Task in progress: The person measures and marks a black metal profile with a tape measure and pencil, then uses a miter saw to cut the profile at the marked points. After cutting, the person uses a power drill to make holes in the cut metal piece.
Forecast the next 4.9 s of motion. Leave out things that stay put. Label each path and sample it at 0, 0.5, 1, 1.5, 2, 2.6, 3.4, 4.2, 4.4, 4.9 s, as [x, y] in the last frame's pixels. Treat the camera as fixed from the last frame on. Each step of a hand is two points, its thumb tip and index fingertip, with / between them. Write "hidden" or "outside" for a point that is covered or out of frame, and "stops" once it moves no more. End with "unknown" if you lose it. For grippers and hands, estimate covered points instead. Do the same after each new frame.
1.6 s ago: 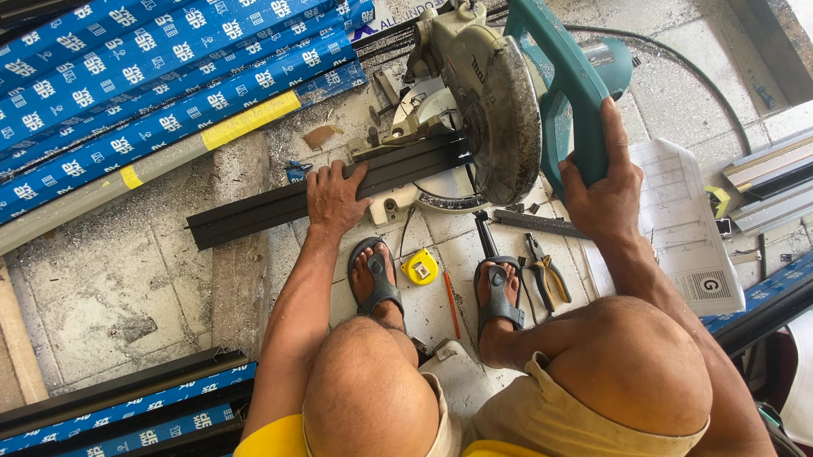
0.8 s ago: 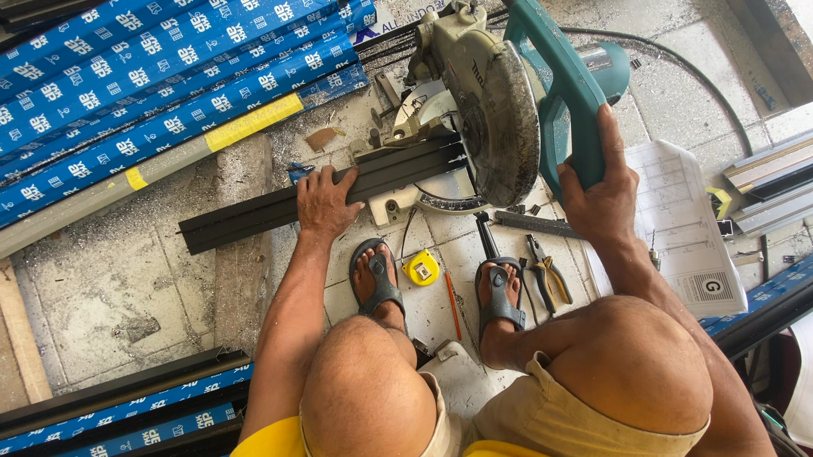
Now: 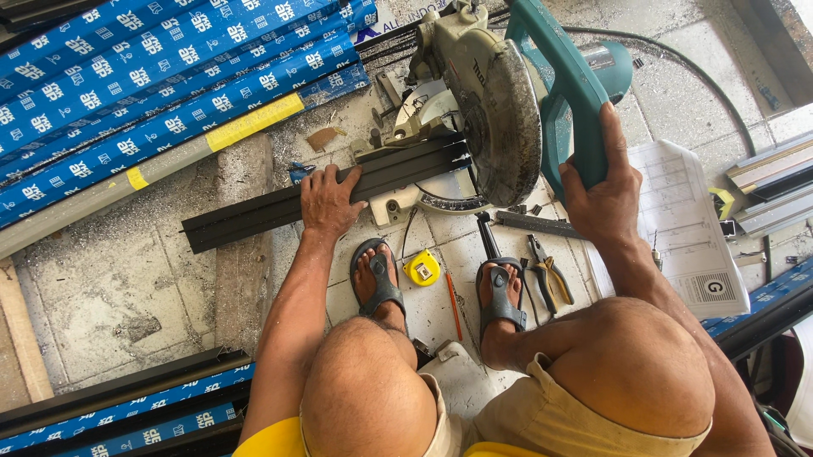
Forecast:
long black metal profile: [327, 193] [328, 193] [329, 192] [332, 192] [334, 190] [337, 189] [340, 188] [342, 188] [343, 193] [297, 233]
miter saw with teal handle: [511, 107] [511, 107] [510, 108] [511, 108] [512, 107] [511, 107] [511, 107] [513, 102] [525, 69] [527, 92]
left hand: [363, 205]/[358, 170] [365, 203]/[360, 169] [367, 203]/[361, 169] [369, 201]/[365, 166] [374, 201]/[370, 165] [377, 199]/[375, 164] [382, 196]/[380, 161] [384, 196]/[380, 161] [379, 203]/[372, 164] [327, 243]/[322, 205]
right hand: [569, 169]/[609, 107] [569, 171]/[610, 108] [569, 170]/[610, 106] [569, 170]/[610, 108] [569, 170]/[610, 107] [569, 170]/[610, 107] [569, 169]/[611, 105] [566, 161]/[608, 89] [580, 108]/[627, 5] [573, 116]/[598, 68]

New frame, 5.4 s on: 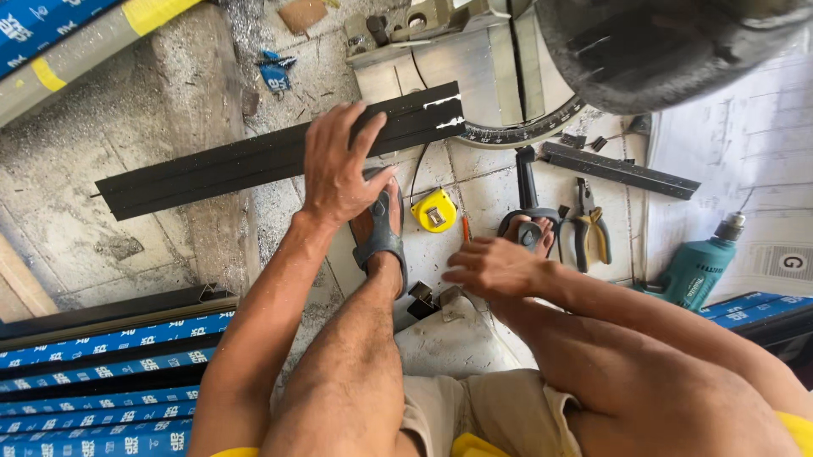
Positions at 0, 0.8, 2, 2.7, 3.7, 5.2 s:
small hollow profile offcut: [423, 301] [423, 301] [423, 301] [418, 304] [496, 186] [453, 115]
left hand: [392, 167]/[383, 117] [413, 168]/[403, 131] [399, 262]/[399, 223] [416, 301]/[416, 300] [451, 240]/[434, 157] [453, 140]/[442, 62]
right hand: [457, 282]/[448, 279] [436, 303]/[424, 301] [427, 300]/[413, 298] [422, 309]/[403, 291] [486, 182]/[481, 162] [467, 141]/[451, 77]

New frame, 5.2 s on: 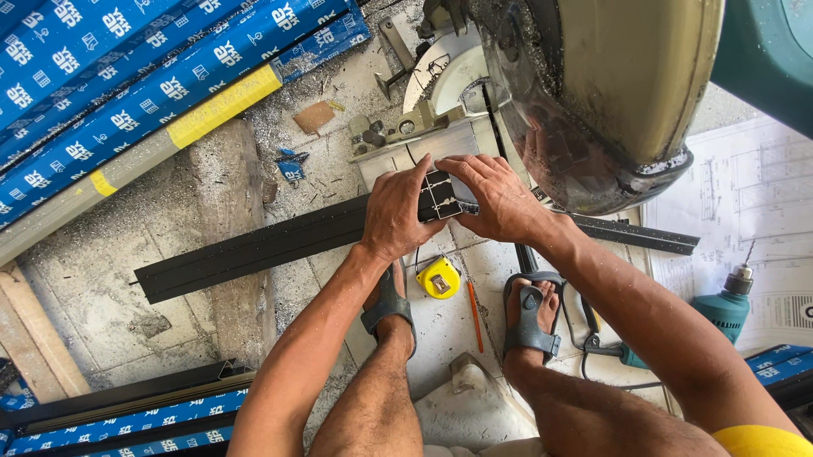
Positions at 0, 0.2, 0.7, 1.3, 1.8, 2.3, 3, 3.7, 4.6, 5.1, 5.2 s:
long black metal profile: [302, 237] [303, 237] [297, 238] [298, 237] [299, 234] [308, 223] [343, 178] [345, 172] stops
miter saw with teal handle: [616, 83] [616, 83] [616, 83] [616, 83] [616, 83] [616, 83] [619, 1] [613, 84] [592, 109] stops
small hollow profile offcut: [445, 196] [443, 193] [439, 194] [437, 194] [442, 191] [471, 289] [491, 276] stops
left hand: [448, 214]/[430, 155] [444, 214]/[428, 157] [443, 213]/[429, 160] [448, 213]/[429, 165] [441, 216]/[426, 156] [330, 242]/[322, 208] [398, 205]/[383, 157] [398, 198]/[384, 152] stops
right hand: [460, 217]/[439, 166] [459, 219]/[446, 153] [468, 249]/[486, 183] [464, 255]/[480, 190] [456, 217]/[442, 156] [484, 312]/[469, 274] outside [731, 210]/outside [683, 231]/outside [675, 231]/outside [675, 232]/outside

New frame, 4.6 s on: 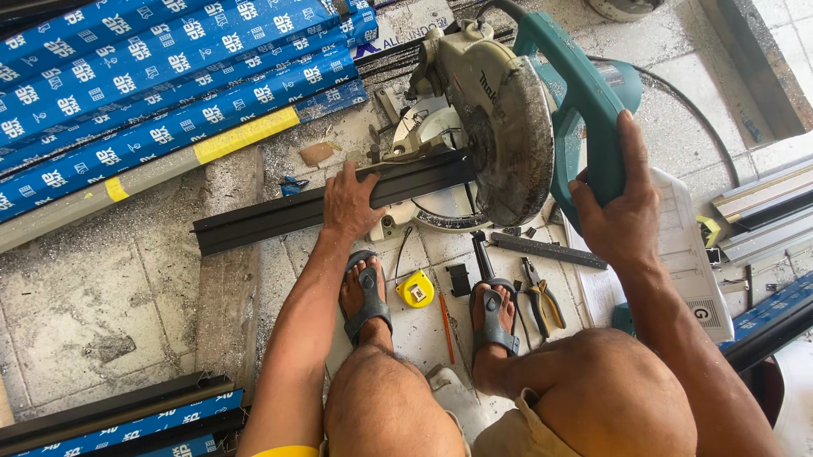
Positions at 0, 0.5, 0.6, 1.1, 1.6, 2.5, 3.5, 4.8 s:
right hand: [580, 185]/[628, 116] [576, 188]/[626, 119] [577, 189]/[626, 121] [578, 188]/[626, 116] [576, 188]/[627, 120] [574, 192]/[623, 126] [572, 196]/[621, 132] [570, 197]/[620, 136]

